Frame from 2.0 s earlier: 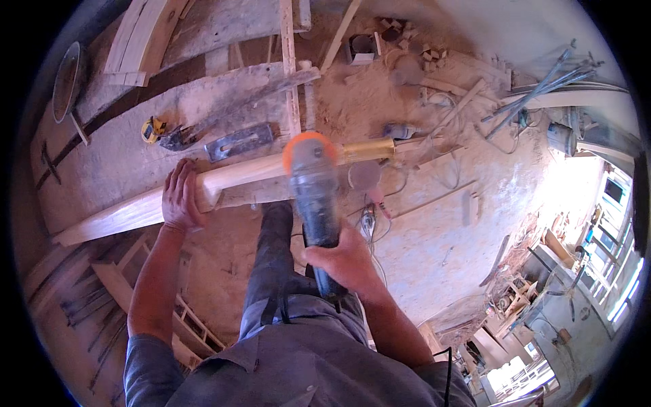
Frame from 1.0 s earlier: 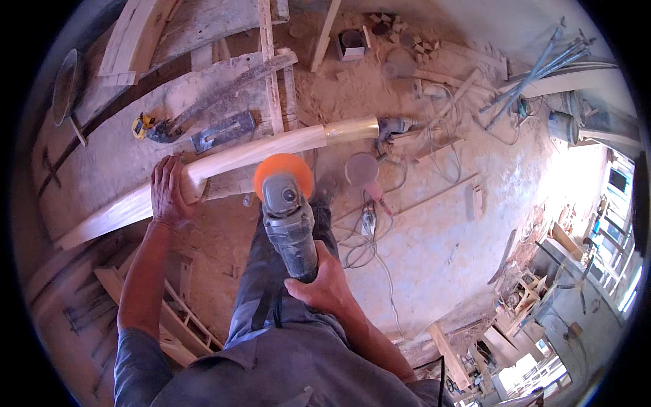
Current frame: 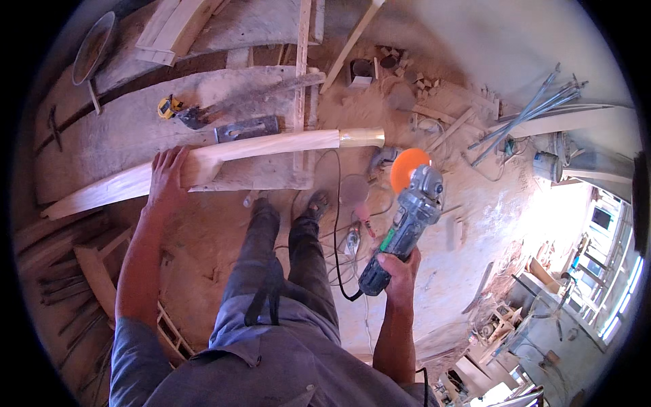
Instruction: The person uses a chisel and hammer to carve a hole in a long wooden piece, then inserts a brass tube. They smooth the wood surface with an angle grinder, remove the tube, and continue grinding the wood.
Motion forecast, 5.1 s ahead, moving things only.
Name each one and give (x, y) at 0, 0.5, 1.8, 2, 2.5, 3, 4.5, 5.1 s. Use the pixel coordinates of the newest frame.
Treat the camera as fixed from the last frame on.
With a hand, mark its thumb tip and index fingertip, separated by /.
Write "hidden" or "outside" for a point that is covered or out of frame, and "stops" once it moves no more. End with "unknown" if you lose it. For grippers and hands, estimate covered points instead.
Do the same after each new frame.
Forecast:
angle grinder with orange disc: (407, 222) (434, 159) (350, 17) (313, 5) (267, 6) (285, 18) stops
long shaped wooden piece: (185, 164) (174, 172) (179, 178) (181, 177) (180, 177) (192, 176) (164, 219) (150, 213)
brass tube: (361, 137) (370, 139) (363, 138) (364, 140) (364, 139) (371, 145) (369, 209) (350, 219)
left hand: (186, 181)/(186, 147) (200, 182)/(202, 145) (200, 187)/(198, 152) (198, 189)/(198, 153) (196, 189)/(194, 154) (188, 186)/(191, 151) (99, 219)/(103, 209) (94, 210)/(99, 198)
right hand: (382, 257)/(386, 237) (398, 209)/(420, 173) (371, 48)/(358, 30) (341, 39)/(341, 7) (297, 32)/(286, 7) (315, 38)/(309, 9) (380, 206)/(376, 197) (354, 224)/(359, 217)

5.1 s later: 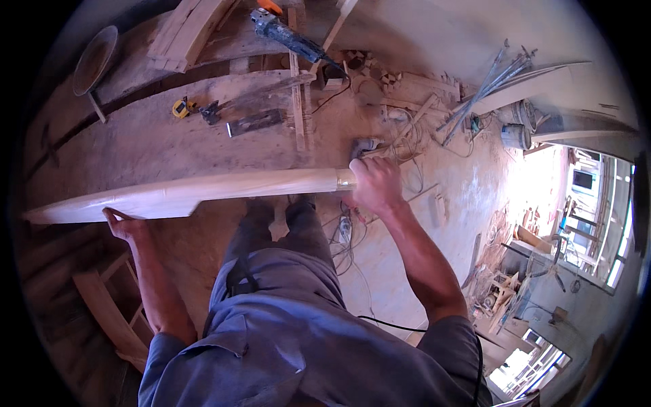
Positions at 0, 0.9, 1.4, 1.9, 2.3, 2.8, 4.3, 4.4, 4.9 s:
long shaped wooden piece: (175, 196) (183, 217) (163, 295) (145, 239) (176, 158) (202, 154) (179, 159) stops
brass tube: (350, 180) (367, 172) (388, 150) (386, 128) (455, 122) (428, 125) (360, 136) stops
left hand: (105, 212)/(108, 201) (221, 152)/(226, 156) (211, 138)/(215, 139) (216, 111)/(218, 115) (217, 118)/(219, 121) (244, 128)/(247, 131) (290, 90)/(338, 79) (305, 110)/(333, 89) (357, 149)/(330, 109)
right hand: (354, 183)/(357, 173) (373, 185)/(370, 162) (410, 178)/(389, 161) (418, 130)/(408, 110) (450, 141)/(466, 127) (435, 139)/(446, 108) (363, 167)/(374, 158) (367, 161)/(381, 152) (360, 159)/(371, 138)

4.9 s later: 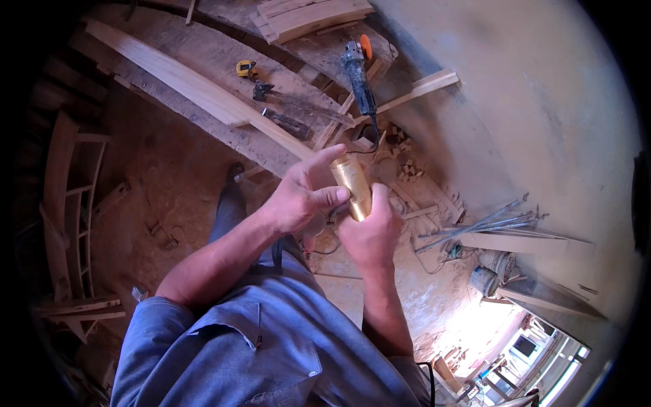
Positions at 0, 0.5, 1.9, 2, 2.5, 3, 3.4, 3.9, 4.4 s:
brass tube: (352, 187) (348, 189) (363, 190) (362, 194) (362, 200) (361, 201) (362, 199) (357, 204) (351, 210)
left hand: (346, 193)/(348, 153) (343, 198)/(345, 164) (337, 182)/(340, 181) (341, 185)/(343, 185) (337, 196)/(341, 191) (330, 197)/(333, 176) (334, 197)/(335, 168) (333, 200)/(330, 161) (325, 191)/(321, 164)
right hand: (343, 205)/(362, 195) (351, 204)/(352, 193) (378, 198)/(373, 190) (383, 196)/(372, 195) (387, 200)/(373, 200) (389, 197)/(368, 204) (377, 203)/(372, 199) (352, 218)/(372, 198) (344, 221)/(363, 203)

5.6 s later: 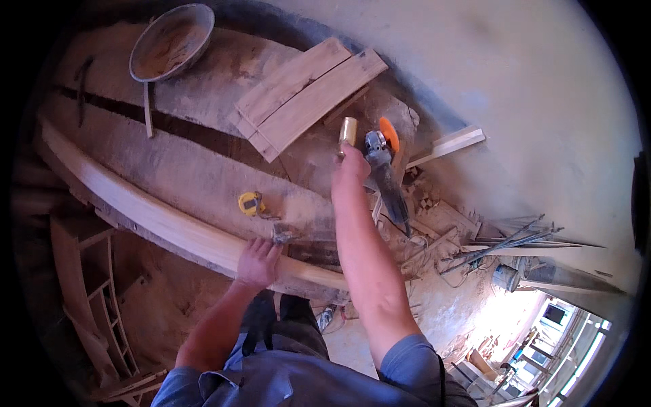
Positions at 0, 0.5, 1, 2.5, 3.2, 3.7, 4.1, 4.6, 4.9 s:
angle grinder with orange disc: (386, 175) (384, 170) (393, 180) (333, 335) (325, 311) (335, 311) stops
long shaped wooden piece: (209, 244) (206, 241) (215, 244) (264, 263) stops
brass tube: (347, 136) (342, 124) stops
left hand: (276, 259)/(279, 245) (280, 264)/(281, 246) (270, 255)/(271, 246) (325, 330)/(332, 333) (337, 328)/(334, 321) (343, 328)/(338, 320) (340, 325)/(337, 319) (344, 320)/(341, 319) (346, 320)/(344, 319)
right hand: (342, 143)/(346, 147) (370, 179)/(389, 165) (392, 214)/(405, 201) (313, 362)/(315, 343) (306, 334)/(317, 315) (310, 334)/(318, 318) (313, 335)/(318, 319) stops

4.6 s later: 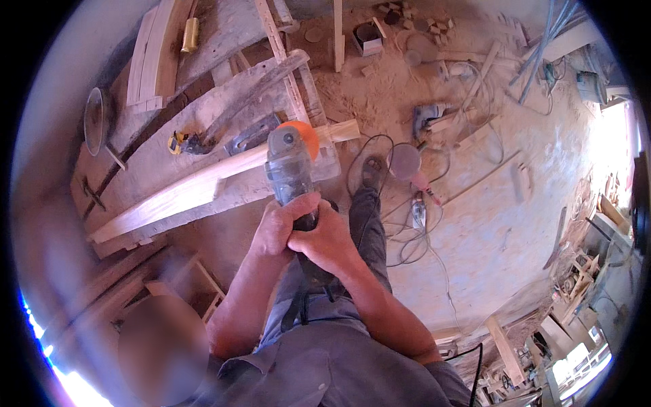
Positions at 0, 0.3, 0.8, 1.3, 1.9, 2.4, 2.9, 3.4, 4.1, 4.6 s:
angle grinder with orange disc: (294, 188) (291, 186) (293, 187) (317, 195) (313, 200) (314, 208) (316, 203) (319, 190) (318, 192) (293, 203)
left hand: (315, 197)/(322, 198) (312, 195)/(319, 196) (314, 203)/(319, 200) (333, 221)/(331, 204) (276, 210)/(260, 187) (220, 199)/(216, 174) (220, 184)/(212, 171) (219, 182)/(215, 166) (220, 183)/(214, 167) (222, 183)/(212, 173)
right hand: (292, 233)/(306, 210) (287, 233)/(304, 211) (290, 238)/(305, 204) (301, 236)/(314, 201) (311, 244)/(318, 219) (311, 255)/(323, 230) (308, 249)/(322, 224) (304, 237)/(316, 211) (302, 240)/(315, 217) (295, 249)/(308, 224)

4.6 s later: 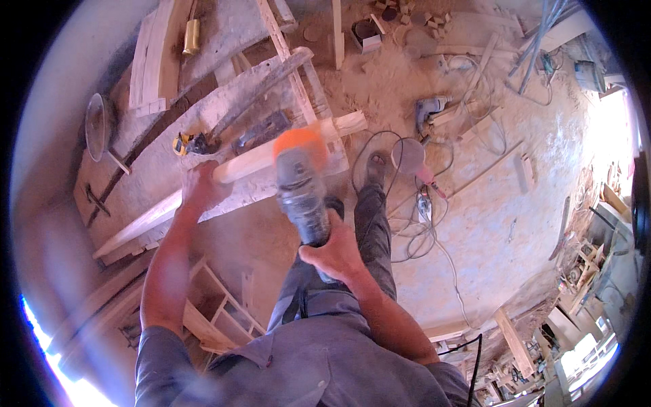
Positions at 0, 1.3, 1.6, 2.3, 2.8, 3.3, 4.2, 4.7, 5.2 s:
angle grinder with orange disc: (303, 199) (304, 209) (303, 212) (317, 208) (299, 215) (332, 203) (346, 200) (354, 211) (359, 212)
long shaped wooden piece: (205, 183) (206, 189) (208, 187) (212, 190) (212, 193) (212, 194) (208, 189) (213, 199) (211, 202)
right hand: (307, 246)/(318, 220) (310, 251)/(322, 227) (309, 255)/(320, 230) (316, 258)/(326, 233) (307, 259)/(318, 234) (320, 256)/(332, 229) (331, 246)/(339, 224) (335, 257)/(344, 238) (339, 263)/(346, 241)

